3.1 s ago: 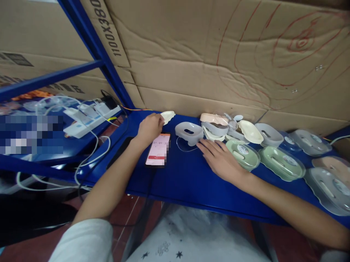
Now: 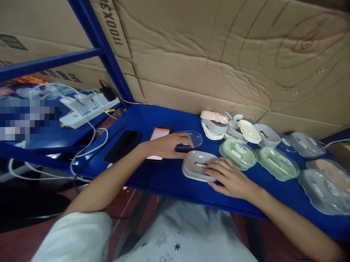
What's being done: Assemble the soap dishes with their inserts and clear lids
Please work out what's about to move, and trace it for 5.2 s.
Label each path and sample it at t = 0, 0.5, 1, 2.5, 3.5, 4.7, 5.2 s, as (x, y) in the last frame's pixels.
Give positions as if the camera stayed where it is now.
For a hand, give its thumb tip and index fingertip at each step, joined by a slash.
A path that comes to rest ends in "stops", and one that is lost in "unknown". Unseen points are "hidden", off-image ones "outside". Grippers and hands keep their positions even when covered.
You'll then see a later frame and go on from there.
grey slotted soap dish: (199, 165) (205, 156) (205, 155) (201, 159) (200, 157) (196, 150) (202, 151)
clear oval lid: (190, 140) (190, 140) (190, 140) (202, 152) (201, 153) (198, 144) (203, 147)
left hand: (191, 159)/(195, 151) (193, 166)/(196, 159) (192, 165)/(194, 162) (196, 172)/(205, 154) (198, 168)/(205, 167) (187, 158)/(193, 143) (191, 159)/(195, 147)
right hand: (210, 183)/(203, 173) (212, 173)/(205, 163) (211, 170)/(206, 162) (212, 168)/(208, 154) (213, 166)/(208, 151) stops

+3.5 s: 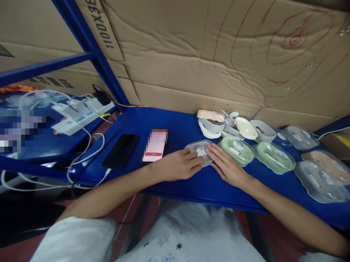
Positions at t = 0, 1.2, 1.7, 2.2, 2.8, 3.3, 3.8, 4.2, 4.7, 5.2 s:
grey slotted soap dish: (199, 156) (194, 149) (201, 150) (201, 149) (179, 121) (171, 114) stops
clear oval lid: (200, 151) (194, 145) (200, 147) (200, 145) (178, 118) (171, 110) stops
green lidded soap dish: (237, 151) (237, 151) (237, 151) (237, 151) (223, 147) (203, 146) (184, 129) stops
cream soap dish tray: (209, 134) (209, 134) (209, 134) (209, 134) (209, 134) (209, 134) (204, 132) (217, 127) (213, 156) (204, 160)
grey slotted soap dish: (211, 126) (211, 126) (211, 126) (211, 126) (211, 126) (211, 126) (211, 126) (211, 126) (211, 126) (210, 140)
left hand: (197, 167)/(204, 165) (186, 158)/(191, 142) (190, 159)/(193, 146) (191, 158)/(193, 147) (172, 127)/(175, 120) (194, 162)/(196, 148) (180, 136)/(188, 131) (178, 135)/(188, 133) (194, 166)/(205, 164) (195, 167)/(205, 157)
right hand: (212, 164)/(206, 150) (212, 164)/(205, 150) (213, 163)/(205, 150) (211, 163)/(204, 150) (222, 158)/(221, 147) (223, 157)/(215, 147) (209, 140)/(205, 132) (227, 138)/(224, 133) (220, 154)/(212, 143) (217, 155)/(212, 146)

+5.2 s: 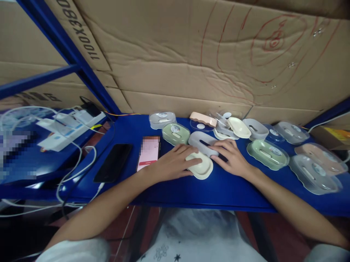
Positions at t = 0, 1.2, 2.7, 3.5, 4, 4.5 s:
grey slotted soap dish: (204, 143) (198, 163) (204, 159) (198, 156) (201, 160) (200, 159)
clear oval lid: hidden hidden hidden (225, 151) (202, 153) (200, 154)
peach slotted soap dish: (203, 119) (203, 119) (211, 135) (202, 129) stops
left hand: (192, 172)/(201, 161) (195, 175)/(199, 164) (194, 171)/(204, 165) (190, 167)/(195, 161) (191, 166)/(201, 152) (191, 167)/(202, 151)
right hand: (212, 157)/(207, 149) (213, 140)/(206, 129) (217, 151)/(211, 145) (219, 157)/(226, 147) (214, 168)/(207, 151) (212, 167)/(202, 153)

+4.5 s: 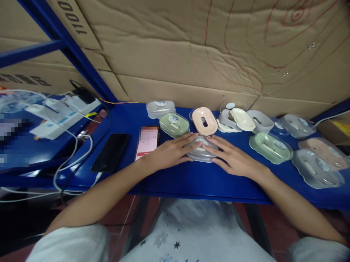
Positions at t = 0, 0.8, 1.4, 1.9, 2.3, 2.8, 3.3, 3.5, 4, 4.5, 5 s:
grey slotted soap dish: (201, 151) (197, 142) (163, 104) stops
clear oval lid: (201, 146) (197, 135) (162, 99) stops
peach slotted soap dish: (205, 121) (205, 121) (198, 147) (200, 149) (201, 129) (199, 152) (197, 152) (198, 152) (198, 150) (200, 149) (200, 148)
cream soap dish tray: (243, 119) (243, 119) (243, 119) (240, 117) (212, 146) (201, 165) hidden hidden hidden hidden hidden
clear oval lid: (201, 117) (201, 117) (201, 117) (201, 117) (201, 117) (201, 117) (201, 117) (201, 117) (214, 135) (200, 141) (201, 144)
left hand: (190, 158)/(203, 143) (190, 152)/(194, 132) (163, 112)/(156, 94) (189, 156)/(192, 152) (189, 143)/(190, 137) (192, 164)/(198, 157) (192, 166)/(201, 159) (190, 164)/(195, 161) (190, 161)/(195, 159) (192, 157)/(196, 142) (194, 157)/(201, 138)
right hand: (213, 160)/(203, 145) (216, 142)/(212, 127) (218, 152)/(207, 150) (242, 124)/(243, 120) (220, 155)/(215, 149) (210, 167)/(203, 151) (208, 157)/(198, 147) (211, 144)/(207, 131) (231, 126)/(227, 124) (213, 156)/(207, 136) (208, 158)/(196, 149)

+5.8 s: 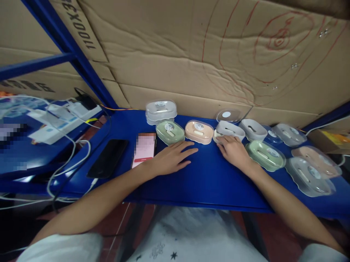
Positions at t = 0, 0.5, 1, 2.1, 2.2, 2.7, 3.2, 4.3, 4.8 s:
cream soap dish tray: (220, 138) (208, 203) (194, 164) (195, 171) (196, 171) hidden hidden hidden hidden
grey slotted soap dish: (231, 130) (229, 136) (224, 145) (196, 155) (196, 155) (198, 159) (198, 161) (207, 160) (222, 128)
clear oval lid: (228, 116) (228, 116) (228, 116) (228, 116) (228, 116) (227, 117) (225, 131) (208, 153) (221, 123)
left hand: (190, 160)/(198, 150) (188, 187)/(206, 187) (187, 170)/(183, 158) (186, 168)/(192, 156) (187, 168)/(191, 156) (187, 167)/(193, 159) (191, 170)/(197, 155) (192, 171)/(200, 147) (191, 166)/(198, 153)
right hand: (218, 145)/(214, 140) (225, 146)/(222, 139) (226, 157)/(224, 149) (203, 171)/(195, 162) (201, 174)/(194, 161) (227, 126)/(225, 115) (231, 131)/(229, 129) (214, 170)/(208, 159) (241, 137)/(245, 128)

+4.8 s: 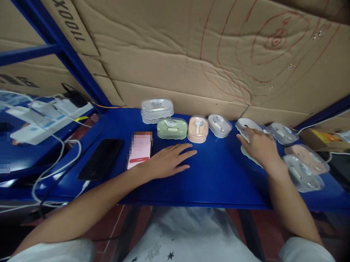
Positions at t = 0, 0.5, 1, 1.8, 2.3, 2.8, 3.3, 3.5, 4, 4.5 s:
grey slotted soap dish: (247, 127) (246, 128) (244, 126) (201, 159) (202, 158) (189, 135) (199, 154) stops
cream soap dish tray: hidden hidden hidden (244, 131) (227, 142) (207, 154) hidden hidden hidden hidden
clear oval lid: (266, 134) (266, 134) (266, 134) (266, 134) (266, 134) (266, 134) (266, 134) (266, 134) (263, 131) (248, 129)
left hand: (188, 165)/(196, 152) (188, 165)/(194, 157) (188, 165)/(192, 159) (191, 178)/(201, 163) (191, 165)/(194, 160) (184, 149)/(185, 142) (190, 166)/(191, 161) (188, 168)/(191, 164) stops
right hand: (238, 135)/(241, 127) (239, 135)/(245, 132) (241, 132)/(247, 128) (212, 171)/(204, 163) unknown

